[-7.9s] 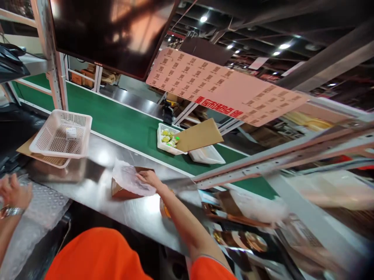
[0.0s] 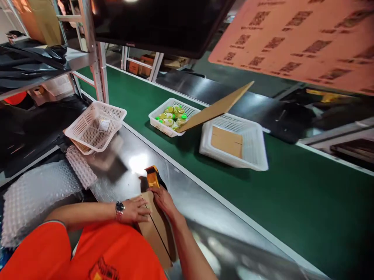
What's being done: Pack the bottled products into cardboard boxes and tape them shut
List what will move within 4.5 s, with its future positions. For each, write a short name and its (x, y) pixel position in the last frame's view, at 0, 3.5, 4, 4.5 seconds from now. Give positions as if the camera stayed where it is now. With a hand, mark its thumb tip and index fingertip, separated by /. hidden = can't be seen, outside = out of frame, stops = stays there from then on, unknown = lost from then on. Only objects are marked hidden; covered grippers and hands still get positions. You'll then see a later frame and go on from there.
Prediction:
small brown cardboard box: (154, 229) (146, 221) (149, 221) (153, 223)
yellow tape dispenser: (154, 180) (166, 233) outside hidden
left hand: (138, 222)/(147, 220) (133, 213)/(157, 211) (139, 234)/(167, 225) (144, 242)/(169, 236)
right hand: (153, 192)/(146, 191) (157, 250)/(162, 230) outside/(192, 278) unknown

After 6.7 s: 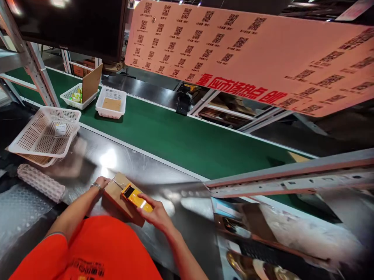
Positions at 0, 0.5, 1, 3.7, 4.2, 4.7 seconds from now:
small brown cardboard box: hidden (128, 205) (130, 202) (136, 174) (145, 171) (140, 172)
yellow tape dispenser: hidden (138, 198) (177, 240) hidden hidden (153, 222)

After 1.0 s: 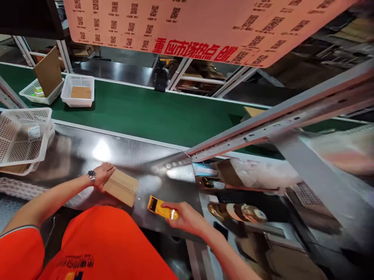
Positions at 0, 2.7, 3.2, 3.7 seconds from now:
small brown cardboard box: (120, 187) (121, 160) (127, 155) (122, 157)
yellow tape dispenser: (162, 208) hidden hidden (142, 199)
left hand: (106, 191)/(117, 170) (118, 162)/(111, 170) (129, 172)/(135, 166) (136, 165)/(141, 154)

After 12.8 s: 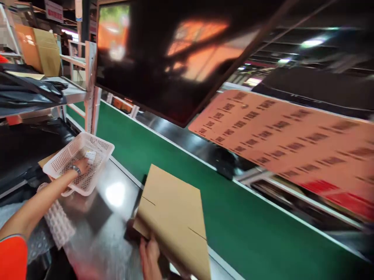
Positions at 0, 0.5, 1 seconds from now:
white basket of green bottles: hidden (146, 232) (160, 227)

